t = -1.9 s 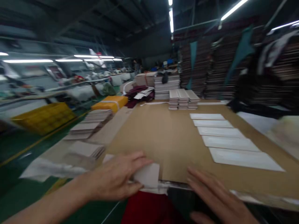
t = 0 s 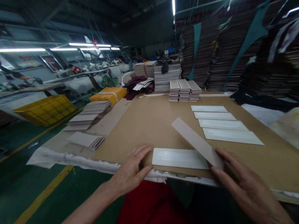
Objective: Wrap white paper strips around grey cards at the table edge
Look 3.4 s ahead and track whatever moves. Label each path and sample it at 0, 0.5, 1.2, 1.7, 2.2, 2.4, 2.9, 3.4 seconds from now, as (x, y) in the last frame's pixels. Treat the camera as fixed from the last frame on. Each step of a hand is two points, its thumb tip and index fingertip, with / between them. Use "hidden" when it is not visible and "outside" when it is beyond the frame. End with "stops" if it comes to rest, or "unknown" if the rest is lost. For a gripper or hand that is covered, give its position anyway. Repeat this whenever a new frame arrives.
grey card: (197, 143) (186, 159) (180, 159) (178, 157) (179, 157) (179, 157) (177, 157) (176, 158)
left hand: (150, 166)/(153, 149) (156, 166)/(157, 147) (156, 164)/(158, 149) (156, 163)/(159, 151) (156, 161)/(159, 151) (155, 161)/(159, 152) (155, 161)/(159, 153) (159, 163)/(162, 155)
right hand: (216, 170)/(214, 151) (210, 171)/(201, 154) (203, 168)/(194, 152) (201, 167)/(193, 152) (201, 166)/(192, 152) (202, 166)/(192, 153) (202, 166)/(191, 153) (196, 170)/(190, 156)

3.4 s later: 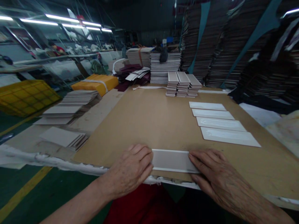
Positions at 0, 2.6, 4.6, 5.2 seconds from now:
grey card: (59, 136) hidden (54, 141) (48, 136)
white paper strip: (229, 137) (225, 135) (170, 157) (170, 157)
left hand: (153, 168)/(157, 158) (162, 156)/(168, 140) (56, 149)/(74, 137) (57, 144)/(67, 131)
right hand: (194, 175)/(188, 159) (247, 123)/(244, 115) unknown

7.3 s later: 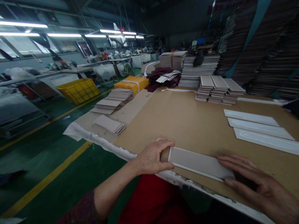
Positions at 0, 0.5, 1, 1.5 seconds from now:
left hand: (174, 168)/(177, 145) (175, 163)/(178, 151) (174, 160)/(179, 152) (173, 160)/(179, 154)

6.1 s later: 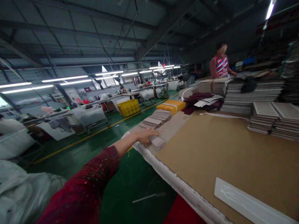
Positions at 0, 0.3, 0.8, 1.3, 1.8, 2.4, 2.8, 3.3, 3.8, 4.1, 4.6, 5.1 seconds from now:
grey card: (154, 139) (153, 138) (161, 131) (241, 200) outside (270, 214) (267, 213) (266, 212) (264, 211) (262, 209) (258, 206) (257, 205)
white paper strip: (255, 207) (255, 207) (255, 207) (255, 207) (264, 215) (263, 218) (264, 216) (263, 217) (260, 215) (256, 212) (252, 209) (253, 209)
left hand: (148, 144)/(159, 137) (149, 141)/(157, 139) (161, 137)/(166, 129) outside/(274, 212) (219, 195)/(221, 173) (221, 195)/(222, 173) (223, 196)/(224, 175) (222, 192)/(224, 176) (220, 190)/(224, 181) (220, 190)/(224, 182) (221, 191)/(228, 188) (222, 189)/(228, 184)

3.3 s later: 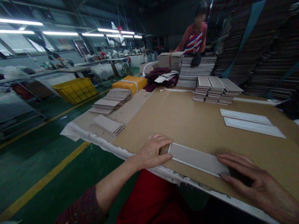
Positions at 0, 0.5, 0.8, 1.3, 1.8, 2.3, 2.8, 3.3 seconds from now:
grey card: (198, 159) (197, 158) (196, 158) (194, 157) stops
white paper strip: (197, 160) (195, 159) (193, 159) (191, 158) stops
left hand: (173, 157)/(175, 143) (172, 155)/(175, 147) (172, 155)/(175, 148) (172, 157)/(177, 152) (173, 155)/(177, 149) (174, 154)/(181, 144) (172, 155)/(179, 150) (171, 158)/(176, 153)
right hand: (223, 176)/(217, 161) (224, 174)/(216, 160) (225, 175)/(216, 161) (221, 174)/(214, 164) (219, 174)/(214, 164) (221, 176)/(215, 163) (224, 178)/(214, 168) (224, 178)/(211, 167)

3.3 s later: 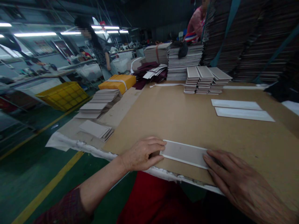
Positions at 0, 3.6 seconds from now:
left hand: (163, 158)/(168, 152) (183, 139)/(192, 126)
right hand: (217, 172)/(204, 161) (274, 111)/(266, 107)

